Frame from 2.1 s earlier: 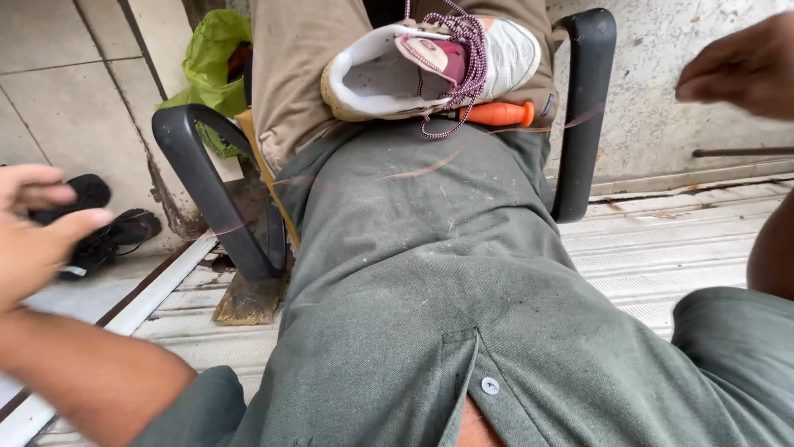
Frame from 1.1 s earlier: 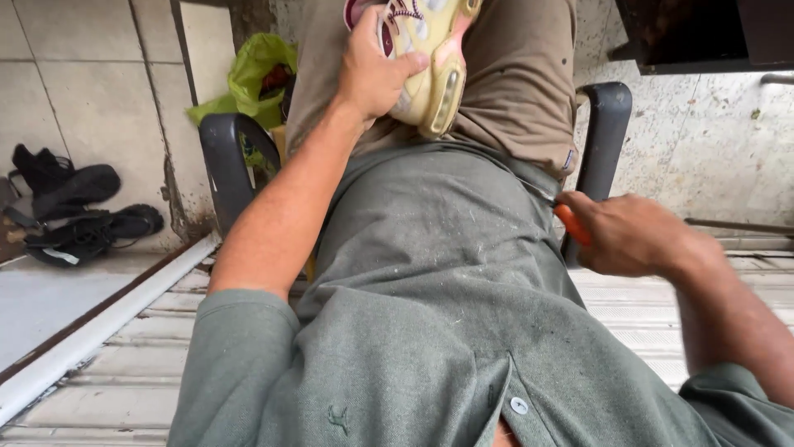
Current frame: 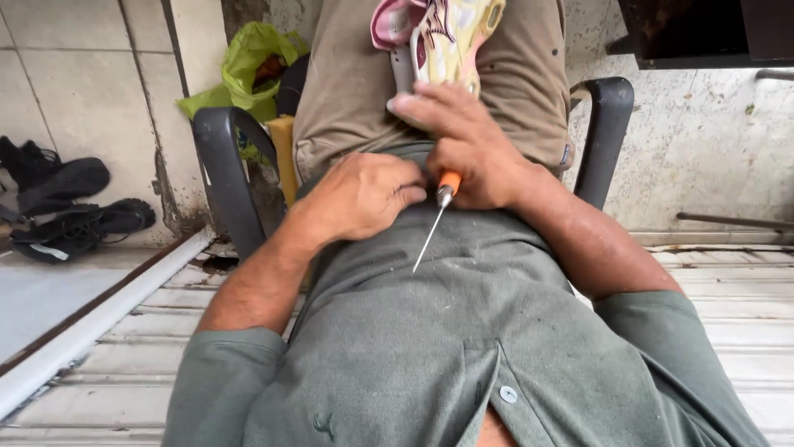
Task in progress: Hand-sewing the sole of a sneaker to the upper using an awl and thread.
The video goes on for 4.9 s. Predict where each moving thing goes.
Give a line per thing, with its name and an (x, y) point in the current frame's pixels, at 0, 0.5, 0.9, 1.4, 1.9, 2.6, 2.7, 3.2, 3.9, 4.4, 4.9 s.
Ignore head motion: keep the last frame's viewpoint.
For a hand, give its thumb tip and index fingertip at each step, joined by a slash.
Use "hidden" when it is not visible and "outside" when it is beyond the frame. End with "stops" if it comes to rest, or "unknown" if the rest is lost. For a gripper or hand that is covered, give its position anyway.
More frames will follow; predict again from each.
white, yellow and pink sneaker: (444, 43) (444, 43) (444, 43) (444, 43) (461, 50) (460, 64) (458, 63) (447, 71) stops
orange-handled awl: (448, 187) (593, 185) (569, 147) (630, 163) (569, 155) (517, 97) (503, 89) (546, 166) (546, 156) (554, 153) (556, 150)
thin brown thread: (422, 184) (452, 209) (454, 153) (483, 154) stops
left hand: (426, 194)/(417, 191) (386, 192)/(384, 197) (389, 156)/(389, 174) (366, 148)/(335, 99) (454, 76)/(452, 55) (439, 94)/(460, 58) (439, 92)/(458, 55) (439, 92)/(452, 61) (429, 110)/(447, 82) (432, 114)/(446, 83) (435, 113)/(443, 88)
right hand: (418, 190)/(434, 168) (550, 202)/(576, 203) (527, 173)/(552, 168) (628, 159)/(642, 154) (558, 171)/(564, 138) (488, 106)/(512, 88) (482, 99)/(500, 63) (540, 174)/(543, 140) (550, 173)/(540, 141) (553, 171)/(541, 139) (554, 160)/(537, 134)

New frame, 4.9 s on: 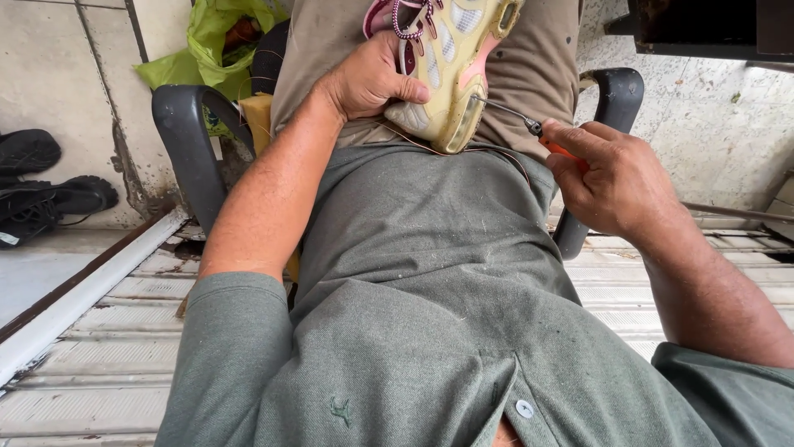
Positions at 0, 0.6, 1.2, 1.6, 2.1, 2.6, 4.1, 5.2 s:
white, yellow and pink sneaker: (447, 60) (455, 54) (459, 50) (450, 63) (445, 60) (447, 55) (450, 48) (456, 32)
orange-handled awl: (556, 142) (557, 145) (559, 138) (553, 138) (540, 138) (532, 131) (525, 114) (523, 117)
left hand: (431, 99)/(441, 70) (432, 88)/(450, 59) (431, 87)/(449, 60) (431, 87)/(451, 55) (429, 82)/(449, 55) (430, 82)/(451, 49) (429, 87)/(444, 57) (425, 79)/(440, 52)
right hand: (558, 158)/(542, 128) (568, 159)/(547, 130) (565, 154)/(549, 128) (557, 151)/(544, 124) (544, 144)/(532, 117) (537, 138)/(523, 111) (533, 136)/(515, 110) (521, 132)/(505, 101)

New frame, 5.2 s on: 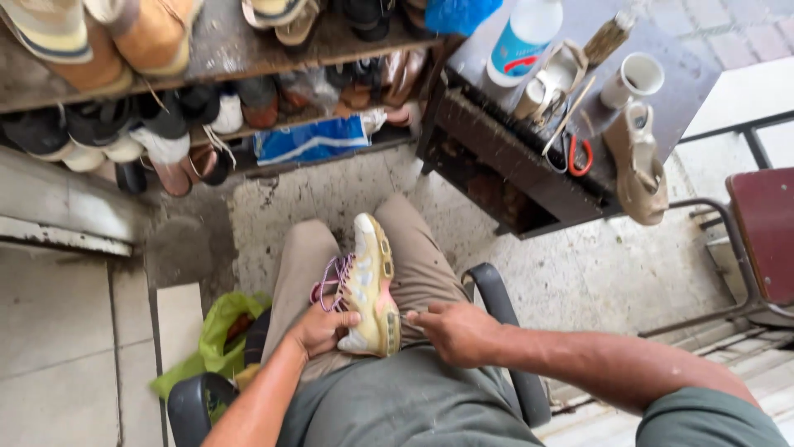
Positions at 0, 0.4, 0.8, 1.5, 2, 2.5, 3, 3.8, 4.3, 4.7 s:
white, yellow and pink sneaker: (367, 288) (371, 282) (367, 283) (369, 269) (364, 269) stops
orange-handled awl: (413, 323) (406, 317) (406, 296) (407, 267) (418, 253) stops
thin brown thread: (389, 351) (389, 351) (389, 351) (389, 351) (389, 351) (360, 361) (338, 372) (340, 362) (356, 321) (353, 315)
left hand: (359, 320)/(367, 300) (363, 315)/(370, 291) (362, 305)/(357, 292) (362, 264)/(356, 252) (352, 281)/(320, 258) (321, 411)/(317, 420) (232, 380)/(237, 392) (268, 371)/(271, 375) (330, 332)/(303, 294) (322, 330)/(325, 331)
right hand: (423, 332)/(407, 316) (414, 329)/(396, 316) (390, 314)/(402, 307) (411, 269)/(403, 269) (415, 250)/(414, 239) (397, 367)/(385, 352) (471, 331)/(459, 347) (432, 323)/(421, 332) (391, 300)/(388, 314) (410, 288)/(409, 297)

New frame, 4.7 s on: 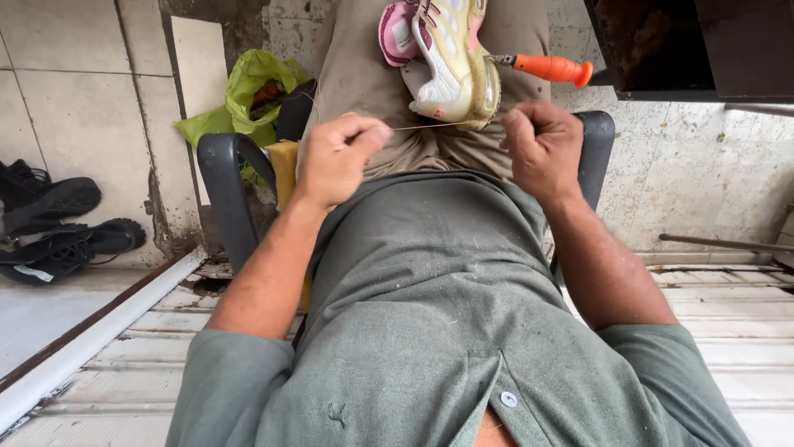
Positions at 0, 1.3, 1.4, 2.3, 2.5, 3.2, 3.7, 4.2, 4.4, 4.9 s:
white, yellow and pink sneaker: (447, 56) (458, 31) (455, 33) (456, 37) (457, 34) (450, 50) (444, 51) (442, 58) stops
orange-handled awl: (543, 67) (577, 80) (578, 79) (605, 84) (584, 85) (522, 89) (787, 164) (513, 75) (547, 69) (504, 162)
thin brown thread: (437, 124) hidden hidden hidden hidden hidden (572, 120) (350, 81) (342, 79) (342, 79)
left hand: (388, 130)/(391, 133) (471, 80)/(451, 70) (470, 81)/(458, 69) (482, 105)/(426, 60) (491, 98)/(435, 12) (475, 103)/(415, 77) (470, 109)/(412, 54) (353, 84)/(323, 37) (459, 99)/(414, 69) (450, 97)/(435, 61)
right hand: (512, 112)/(503, 123) (497, 65)/(494, 68) (498, 66)/(498, 68) (469, 78)/(515, 68) (478, 58)/(512, 75) (513, 103)/(513, 90) (750, 167)/(766, 157) (502, 83)/(493, 53) (521, 78)/(520, 64) (483, 167)/(475, 147)

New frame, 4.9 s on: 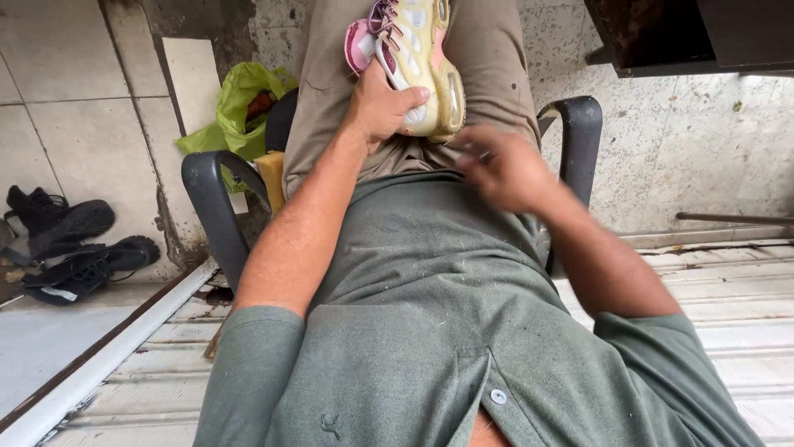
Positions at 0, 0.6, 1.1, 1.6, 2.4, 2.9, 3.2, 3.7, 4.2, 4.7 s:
white, yellow and pink sneaker: (416, 60) (418, 62) (418, 75) (416, 72) (421, 88) (418, 100) (418, 103) stops
orange-handled awl: (484, 156) (515, 128) (519, 142) (696, 111) (539, 234) (509, 184) (508, 187) (510, 186) (511, 184) (505, 163)
thin brown thread: (318, 87) (467, 94) (467, 98) (619, 46) (486, 118) stops
left hand: (425, 95)/(408, 60) (404, 90)/(413, 52) (407, 96)/(417, 63) (407, 106)/(426, 53) (414, 119)/(422, 81) (410, 137)/(418, 101) (412, 138)/(417, 98) (412, 138)/(418, 94) (413, 139)/(418, 99) (414, 139)/(424, 109)
right hand: (463, 164)/(455, 144) (508, 140)/(497, 105) (495, 144)/(500, 125) (686, 37)/(680, 61) (524, 238)/(547, 192) (509, 202)/(500, 173) (508, 204)/(499, 175) (513, 201)/(501, 173) (514, 198)/(499, 169) (519, 181)/(504, 160)

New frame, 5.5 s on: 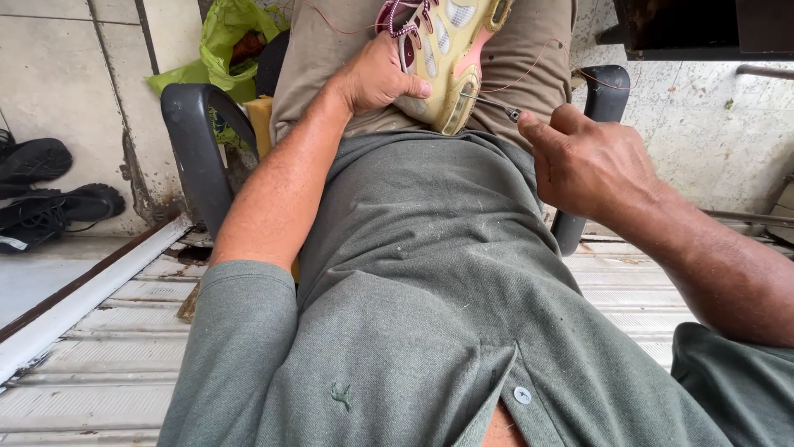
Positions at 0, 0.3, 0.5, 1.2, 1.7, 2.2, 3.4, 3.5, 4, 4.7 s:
white, yellow and pink sneaker: (447, 55) (448, 54) (447, 52) (448, 57) (446, 59) (445, 53) (444, 27) (445, 28) (446, 28) (442, 12)
orange-handled awl: (522, 119) (543, 133) (544, 129) (527, 121) (519, 119) (512, 117) (506, 105) (508, 105) (494, 104) (558, 93)
left hand: (430, 94)/(437, 66) (434, 97)/(443, 67) (434, 89)/(445, 66) (435, 95)/(440, 61) (426, 93)/(439, 63) (423, 95)/(439, 56) (424, 76)/(439, 51) (426, 76)/(440, 52) (427, 75)/(443, 45) (436, 60)/(431, 40)
right hand: (541, 141)/(522, 116) (535, 151)/(529, 109) (547, 137)/(533, 114) (534, 128)/(516, 109) (530, 133)/(516, 111) (518, 136)/(504, 107) (523, 127)/(513, 115) (528, 123)/(510, 113) (511, 121)/(497, 105) (458, 77)/(479, 72)

